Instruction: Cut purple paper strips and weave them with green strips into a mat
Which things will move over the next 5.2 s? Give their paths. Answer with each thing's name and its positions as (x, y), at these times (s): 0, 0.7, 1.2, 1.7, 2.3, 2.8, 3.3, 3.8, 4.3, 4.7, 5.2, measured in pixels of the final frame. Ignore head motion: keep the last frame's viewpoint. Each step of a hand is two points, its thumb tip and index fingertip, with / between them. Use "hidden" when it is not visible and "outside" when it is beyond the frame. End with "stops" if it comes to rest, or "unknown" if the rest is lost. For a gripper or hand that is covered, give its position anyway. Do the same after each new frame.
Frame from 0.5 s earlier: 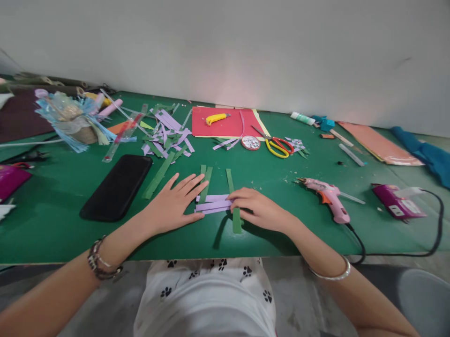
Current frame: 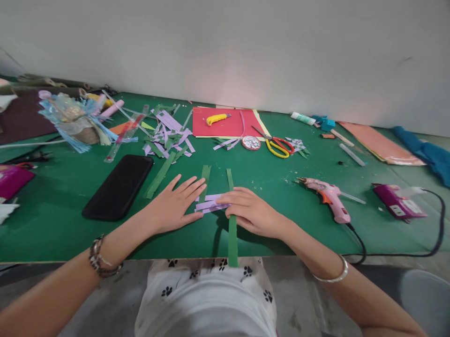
long green paper strip: (233, 221) (227, 220) (227, 222) (230, 227) (231, 226) (232, 224) (231, 225) (228, 216) (248, 213) (252, 218) (257, 215)
bunch of purple paper strips: (217, 202) (220, 199) (220, 199) (224, 198) (223, 199) (221, 198) (221, 198) (220, 195) (222, 198) (230, 198) (231, 195)
left hand: (205, 214)/(206, 188) (204, 213)/(204, 186) (204, 215)/(205, 186) (206, 230)/(216, 202) (206, 228)/(217, 204) (200, 220)/(208, 203) (186, 248)/(204, 220) unknown
right hand: (233, 213)/(225, 220) (229, 216)/(224, 219) (230, 217)/(227, 220) (231, 222)/(228, 224) (233, 221)/(229, 224) (234, 220)/(230, 222) (235, 220)/(229, 222) (233, 212)/(228, 213) (244, 205)/(237, 214) (255, 203)/(258, 218) (263, 198)/(265, 211)

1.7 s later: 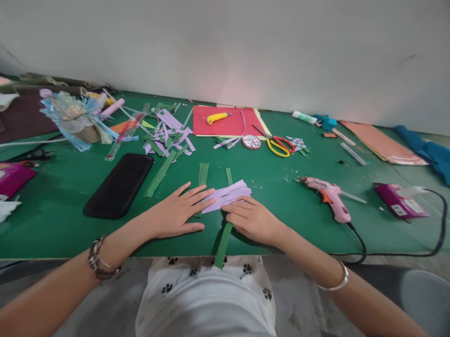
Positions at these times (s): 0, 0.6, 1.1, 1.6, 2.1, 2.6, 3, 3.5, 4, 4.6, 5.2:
long green paper strip: (229, 226) (230, 224) (231, 223) (231, 223) (228, 215) (247, 212) (252, 216) (256, 214) (268, 194) (254, 209) (242, 230)
left hand: (206, 228)/(216, 201) (206, 227)/(217, 202) (200, 218)/(208, 201) (186, 246)/(204, 219) unknown
right hand: (231, 220)/(228, 223) (233, 220)/(229, 222) (234, 218)/(230, 221) (234, 218)/(229, 220) (233, 210)/(228, 212) (243, 203)/(237, 212) (255, 201)/(257, 217) (262, 197)/(265, 210) (255, 209)/(254, 205) (243, 209)/(240, 208) (245, 228)/(235, 229)

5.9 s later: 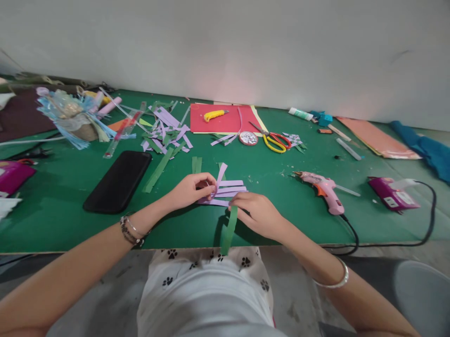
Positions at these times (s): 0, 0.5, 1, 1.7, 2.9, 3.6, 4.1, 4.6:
long green paper strip: (233, 213) (235, 208) (225, 200) (230, 205) (237, 214) (239, 214) (243, 201) (238, 190)
left hand: (217, 189)/(214, 191) (219, 189)/(213, 191) (218, 191)/(214, 194) (219, 192)/(215, 194) (220, 196)/(219, 199) (226, 205)/(225, 205) (225, 205)/(225, 207) (225, 206)/(227, 204)
right hand: (231, 208)/(232, 216) (238, 201)/(225, 203) (235, 198)/(229, 202) (233, 197)/(223, 198) (234, 201)/(227, 203) (238, 200)/(228, 202) (237, 195)/(239, 205) (238, 178)/(232, 194)

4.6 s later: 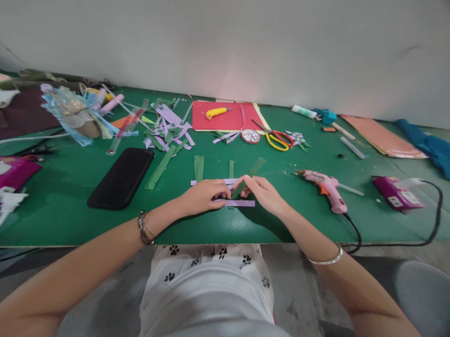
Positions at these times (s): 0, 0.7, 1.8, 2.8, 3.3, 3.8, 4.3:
long green paper strip: (240, 187) (233, 196) (233, 202) (235, 206) (232, 204) stops
left hand: (227, 204)/(229, 202) (218, 184)/(222, 183) (222, 192)/(222, 187) (223, 192)/(221, 192) (222, 187)/(221, 190) stops
right hand: (240, 176)/(234, 191) (238, 190)/(232, 192) (251, 182)/(240, 174) (239, 170)/(237, 170) (247, 174)/(243, 165) (252, 180)/(248, 166) (257, 187)/(252, 177)

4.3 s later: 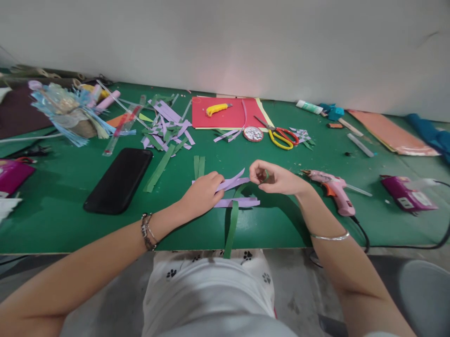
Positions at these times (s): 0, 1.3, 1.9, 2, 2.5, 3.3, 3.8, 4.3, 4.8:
bunch of purple paper strips: (226, 190) (228, 194) (226, 193) (227, 193) (226, 194) (226, 197) stops
left hand: (220, 188)/(221, 190) (224, 186)/(229, 192) (226, 187)/(229, 181) (227, 184)/(228, 182) (228, 181)/(228, 181) (230, 184)/(232, 177) (229, 183)/(229, 183) (225, 179)/(227, 181) (229, 178)/(227, 181)
right hand: (261, 189)/(256, 180) (246, 171)/(244, 161) stops

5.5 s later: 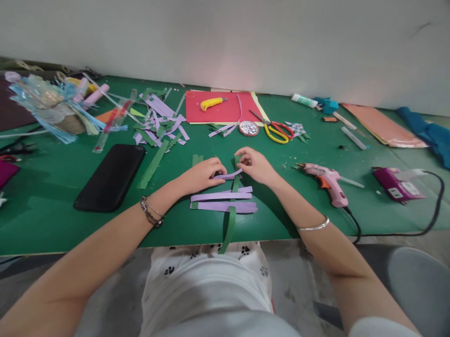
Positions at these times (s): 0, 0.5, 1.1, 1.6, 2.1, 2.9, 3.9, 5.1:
left hand: (225, 182)/(225, 179) (224, 179)/(226, 177) (221, 173)/(219, 175) (220, 175)/(221, 176) (225, 174)/(224, 177) (224, 178)/(223, 181) (224, 175)/(220, 178) (219, 198)/(222, 196)

